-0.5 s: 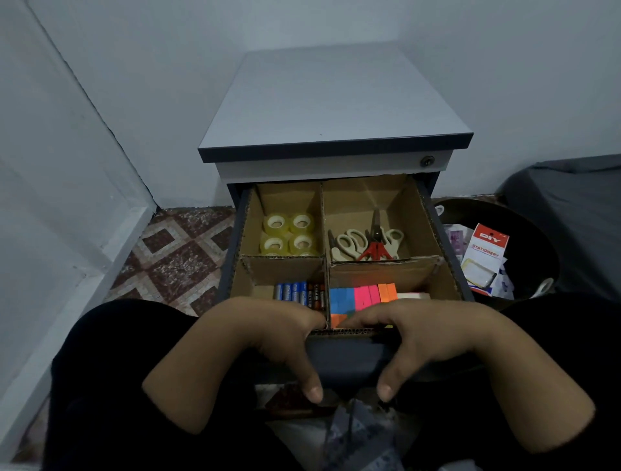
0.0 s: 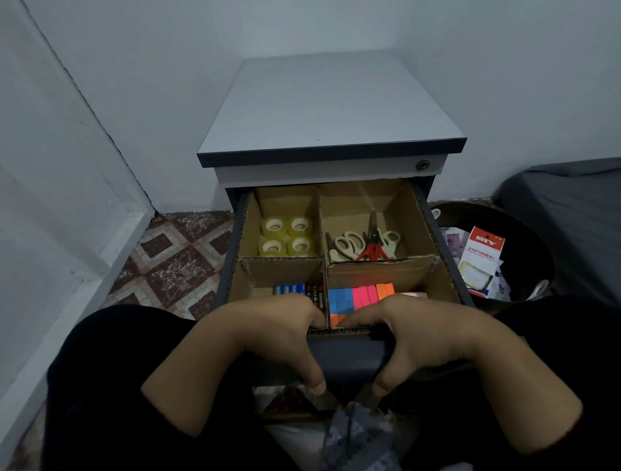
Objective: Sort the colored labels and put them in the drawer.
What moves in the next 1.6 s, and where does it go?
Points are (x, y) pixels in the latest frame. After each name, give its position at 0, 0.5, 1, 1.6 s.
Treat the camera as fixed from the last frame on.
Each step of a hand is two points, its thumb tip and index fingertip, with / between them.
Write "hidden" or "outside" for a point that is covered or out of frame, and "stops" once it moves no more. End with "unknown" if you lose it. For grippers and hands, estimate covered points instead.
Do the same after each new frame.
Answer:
gray drawer with cardboard dividers: (338, 288) (335, 264) (333, 241) (331, 214)
left hand: (327, 385)/(317, 351) (327, 331)/(331, 290) (316, 270)/(315, 257) (309, 239)/(313, 223)
right hand: (370, 391)/(332, 337) (363, 337)/(336, 280) (359, 277)/(354, 260) (358, 231)/(347, 204)

